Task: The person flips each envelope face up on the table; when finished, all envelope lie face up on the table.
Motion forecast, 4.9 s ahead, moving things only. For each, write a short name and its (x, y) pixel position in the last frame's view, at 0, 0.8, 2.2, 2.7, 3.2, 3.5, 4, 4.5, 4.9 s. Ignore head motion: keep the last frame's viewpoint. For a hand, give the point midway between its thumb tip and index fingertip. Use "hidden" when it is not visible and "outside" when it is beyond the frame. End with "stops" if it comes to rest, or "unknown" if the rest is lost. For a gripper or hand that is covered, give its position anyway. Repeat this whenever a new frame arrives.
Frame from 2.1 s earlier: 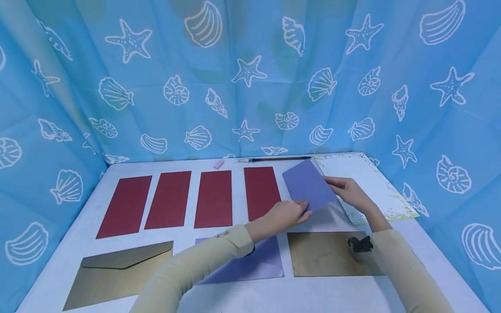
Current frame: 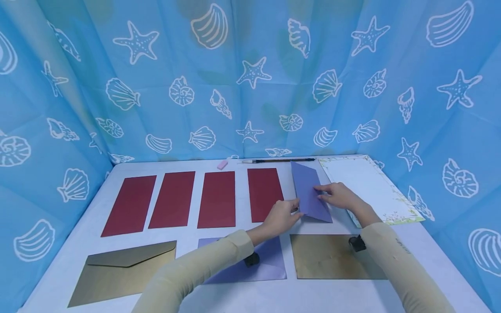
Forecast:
left hand: (303, 204) (304, 211) (291, 217) (271, 213) (266, 213) (265, 213) (264, 214) (263, 206) (264, 210)
right hand: (318, 191) (319, 193) (311, 200) (291, 193) (285, 188) (286, 191) (286, 190) (288, 186) (285, 177)

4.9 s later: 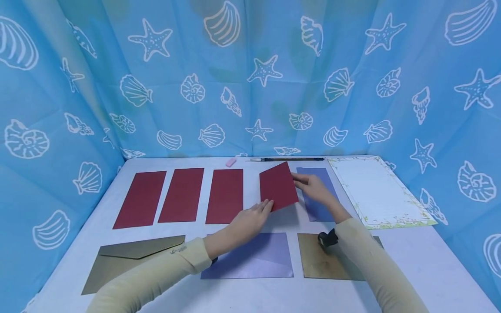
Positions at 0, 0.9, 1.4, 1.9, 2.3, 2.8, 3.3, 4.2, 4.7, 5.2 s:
left hand: (272, 208) (271, 202) (265, 203) (263, 202) (262, 204) (265, 213) (267, 225) (243, 227) (226, 229) (215, 219)
right hand: (293, 176) (284, 167) (280, 182) (281, 185) (282, 183) (284, 188) (288, 203) (278, 197) (265, 194) (251, 199)

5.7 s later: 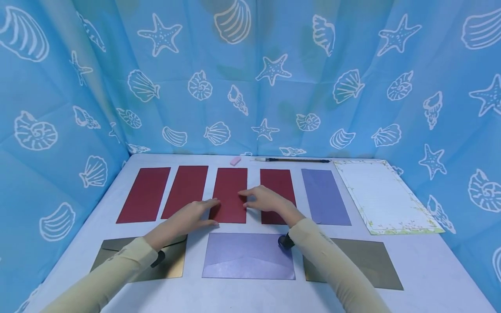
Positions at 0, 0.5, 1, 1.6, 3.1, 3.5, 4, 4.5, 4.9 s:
red envelope: (229, 195) (229, 195) (230, 195) (233, 193) (229, 185) (226, 186) (221, 191) (226, 193) (228, 194)
right hand: (245, 198) (245, 200) (250, 196) (252, 189) (243, 175) (241, 181) (241, 189) (245, 188) (247, 188)

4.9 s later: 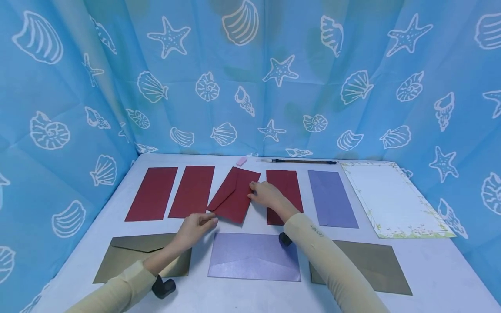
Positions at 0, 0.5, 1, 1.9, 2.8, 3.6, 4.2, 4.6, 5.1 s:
left hand: (222, 216) (221, 215) (225, 222) (230, 227) (231, 227) (196, 221) (191, 214) stops
right hand: (253, 189) (253, 189) (251, 197) (252, 200) (253, 196) (233, 185) (211, 193) (209, 201) (211, 204)

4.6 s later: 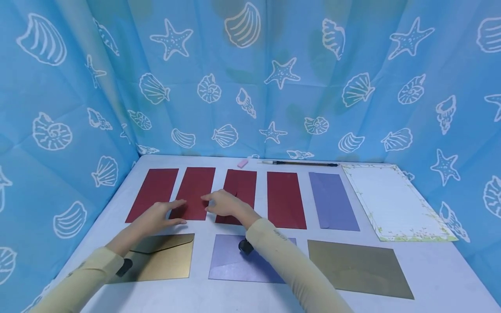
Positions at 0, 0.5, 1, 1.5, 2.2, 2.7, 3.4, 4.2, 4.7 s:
red envelope: (193, 193) (194, 194) (194, 195) (195, 194) (199, 179) (192, 186) (190, 190) (193, 194) (196, 197)
left hand: (192, 212) (193, 214) (193, 215) (194, 216) (191, 206) (190, 206) (184, 210) (181, 210) (181, 212)
right hand: (209, 202) (212, 205) (213, 205) (220, 192) (212, 183) (204, 178) (203, 195) (209, 200) (211, 199)

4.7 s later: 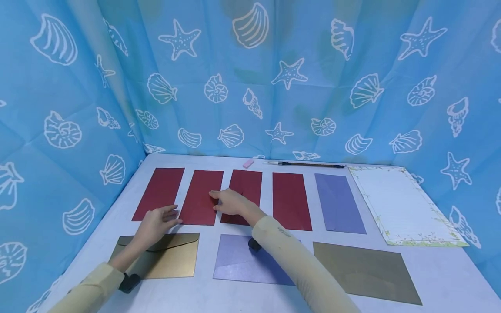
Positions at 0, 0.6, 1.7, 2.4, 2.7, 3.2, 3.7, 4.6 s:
red envelope: (160, 193) (160, 193) (160, 193) (160, 193) (160, 193) (159, 194) (158, 196) (155, 183)
left hand: (187, 211) (194, 225) (175, 223) (155, 215) (156, 212) (156, 214) (155, 218) (148, 204)
right hand: (217, 199) (219, 210) (209, 206) (179, 208) (174, 211) (176, 211) (178, 212) (171, 199)

